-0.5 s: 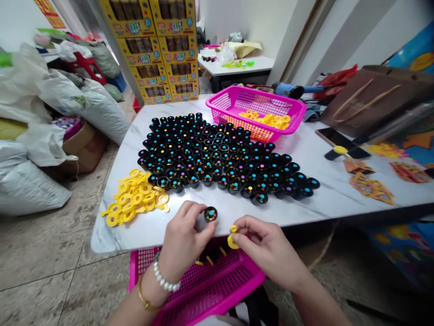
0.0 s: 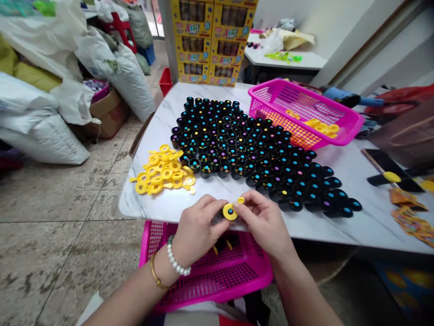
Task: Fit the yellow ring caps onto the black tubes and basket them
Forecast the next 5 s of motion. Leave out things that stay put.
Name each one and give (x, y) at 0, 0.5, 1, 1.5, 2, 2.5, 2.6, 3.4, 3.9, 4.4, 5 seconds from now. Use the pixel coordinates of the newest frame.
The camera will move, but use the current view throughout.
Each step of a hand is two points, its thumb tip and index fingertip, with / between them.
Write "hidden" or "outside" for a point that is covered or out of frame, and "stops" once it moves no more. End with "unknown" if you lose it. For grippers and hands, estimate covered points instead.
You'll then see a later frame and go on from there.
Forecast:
yellow ring cap: (230, 212) (229, 211) (231, 210) (231, 213) (231, 210) (226, 264) (224, 260) (231, 254) stops
black tube: (227, 215) (228, 214) (231, 210) (231, 215) (231, 211) (232, 263) (230, 258) (230, 248) stops
yellow ring cap: hidden hidden hidden hidden hidden hidden hidden (208, 216) (226, 216) (259, 232) (253, 213)
black tube: hidden hidden hidden hidden hidden hidden hidden hidden hidden (207, 176) (235, 207)
left hand: (226, 219)/(231, 206) (232, 220)/(233, 211) (235, 218)/(234, 205) (232, 222)/(234, 221) (236, 222)/(234, 223) (219, 280)/(221, 239) (191, 221)/(191, 204) (213, 223)/(209, 217) (202, 206)/(203, 195) (211, 182)/(210, 182) (234, 214)/(238, 202)
right hand: (233, 202)/(239, 207) (230, 201)/(238, 206) (232, 202)/(237, 204) (226, 210)/(235, 207) (226, 212)/(231, 207) (222, 262)/(220, 263) (221, 257)/(219, 259) unknown

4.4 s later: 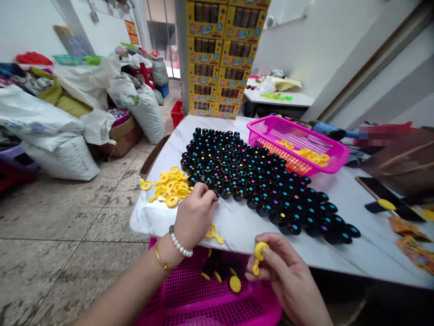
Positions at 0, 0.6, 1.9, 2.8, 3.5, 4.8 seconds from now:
yellow ring cap: (261, 252) (255, 233) (239, 223) (239, 227) (242, 287) hidden
black tube: (213, 196) (238, 227) (235, 225) (236, 230) (246, 290) hidden
yellow ring cap: (211, 232) hidden hidden hidden hidden (291, 253)
left hand: (216, 201)/(215, 201) (237, 233)/(240, 221) (239, 232)/(239, 229) (244, 236)/(243, 221) (221, 248)/(223, 231) (283, 249)/(280, 226)
right hand: (262, 248)/(257, 241) (255, 230)/(251, 223) (239, 221)/(241, 225) (251, 223)/(247, 223) (241, 277)/(236, 274) (297, 245)/(301, 254)

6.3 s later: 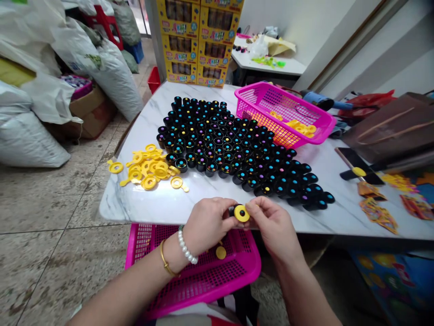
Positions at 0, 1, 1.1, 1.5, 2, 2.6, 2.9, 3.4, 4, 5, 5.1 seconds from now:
yellow ring cap: (241, 213) (241, 213) (240, 213) (242, 216) (242, 211) (242, 216) (239, 215) (239, 240) hidden hidden hidden
black tube: (233, 212) (235, 214) (235, 215) (239, 221) (239, 216) (236, 219) (234, 219) (237, 244) hidden hidden hidden
yellow ring cap: (177, 183) (177, 183) (177, 183) (177, 183) (177, 183) (177, 183) (177, 183) (177, 183) (219, 225) (251, 219) (244, 216)
left hand: (239, 219)/(240, 210) (240, 220)/(241, 218) (245, 223)/(242, 221) (242, 206)/(240, 219) (243, 204)/(237, 218) (243, 224)/(247, 209) (242, 223)/(246, 213) (245, 259)/(248, 233) (217, 222)/(229, 217) (224, 211)/(227, 206) (221, 214)/(225, 197)
right hand: (246, 203)/(247, 210) (244, 204)/(247, 209) (243, 204)/(247, 209) (243, 204)/(249, 211) (241, 211)/(244, 206) (257, 210)/(251, 210) (239, 211)/(241, 209) (238, 231)/(237, 229) (238, 235)/(234, 232) (253, 219)/(248, 211) (247, 214)/(242, 208)

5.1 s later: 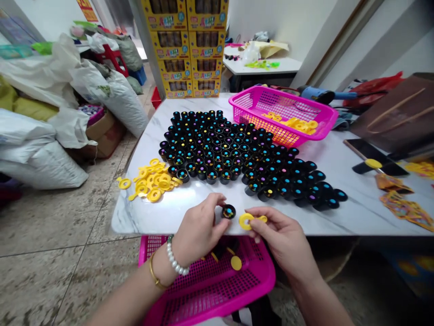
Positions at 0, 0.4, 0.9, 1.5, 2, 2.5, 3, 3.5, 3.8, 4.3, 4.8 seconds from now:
yellow ring cap: (247, 222) (228, 212) (229, 211) (227, 214) (226, 213) (227, 214) (225, 213) (227, 258) hidden hidden hidden
black tube: (229, 212) (225, 213) (226, 213) (226, 215) (229, 218) (227, 217) (225, 217) (235, 258) hidden hidden hidden
yellow ring cap: hidden hidden hidden hidden hidden hidden hidden hidden hidden (183, 196) (192, 213)
left hand: (224, 221)/(226, 203) (226, 220)/(230, 210) (228, 220)/(228, 216) (230, 221)/(227, 217) (229, 209)/(228, 216) (233, 223)/(232, 208) (231, 224)/(231, 217) (173, 185)/(176, 179) (173, 186)/(176, 180) (181, 199)/(184, 191) (181, 184)/(179, 178)
right hand: (249, 220)/(245, 213) (228, 204)/(232, 205) (229, 206)/(235, 210) (228, 204)/(235, 209) (228, 204)/(236, 209) (241, 206)/(233, 209) (226, 210)/(228, 205) (229, 247)/(231, 253) (230, 247)/(225, 251) (221, 241)/(218, 237) (215, 211)/(213, 212)

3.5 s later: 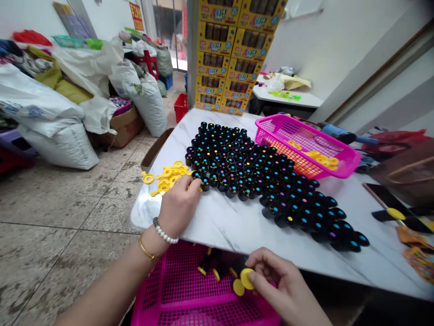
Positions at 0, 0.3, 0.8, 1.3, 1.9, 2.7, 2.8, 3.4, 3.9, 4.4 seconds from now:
yellow ring cap: hidden hidden (207, 203) (213, 222) (229, 242) (226, 218) (225, 219) (225, 219) (226, 219) (231, 278)
black tube: hidden hidden hidden (205, 186) (210, 193) (221, 220) (219, 221) (219, 222) (220, 223) (239, 282)
left hand: (197, 189)/(200, 184) (197, 190)/(200, 185) (208, 206)/(212, 199) (209, 191)/(207, 184) (211, 199)/(212, 199) (225, 226)/(227, 220) (227, 227)/(227, 221) (232, 230)/(227, 215) (228, 226)/(227, 227) (195, 220)/(195, 208)
right hand: (247, 266)/(247, 273) (246, 267)/(239, 270) (241, 258)/(237, 253) (237, 226)/(234, 226) (236, 246)/(229, 241) (227, 211)/(231, 216) (226, 212)/(231, 217) (229, 212)/(229, 215) (223, 212)/(228, 214) (225, 277)/(229, 272)

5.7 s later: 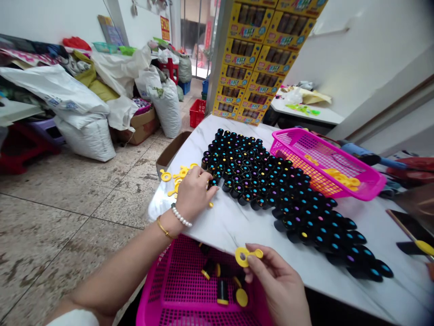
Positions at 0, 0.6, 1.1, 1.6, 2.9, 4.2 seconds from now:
yellow ring cap: (243, 256) (241, 229) (240, 230) (243, 228) (242, 234) hidden
black tube: (212, 183) (232, 229) (236, 234) (240, 235) (236, 237) hidden
yellow ring cap: hidden (204, 198) (204, 198) (204, 198) (204, 198) (331, 291)
left hand: (216, 186)/(213, 180) (237, 236)/(239, 226) (247, 235)/(243, 237) (244, 224)/(239, 236) (244, 248)/(249, 233) (290, 243)/(281, 221)
right hand: (247, 257)/(245, 247) (243, 221)/(242, 219) (244, 222)/(243, 225) (244, 223)/(245, 225) (240, 231)/(238, 224) (298, 272)/(289, 260)

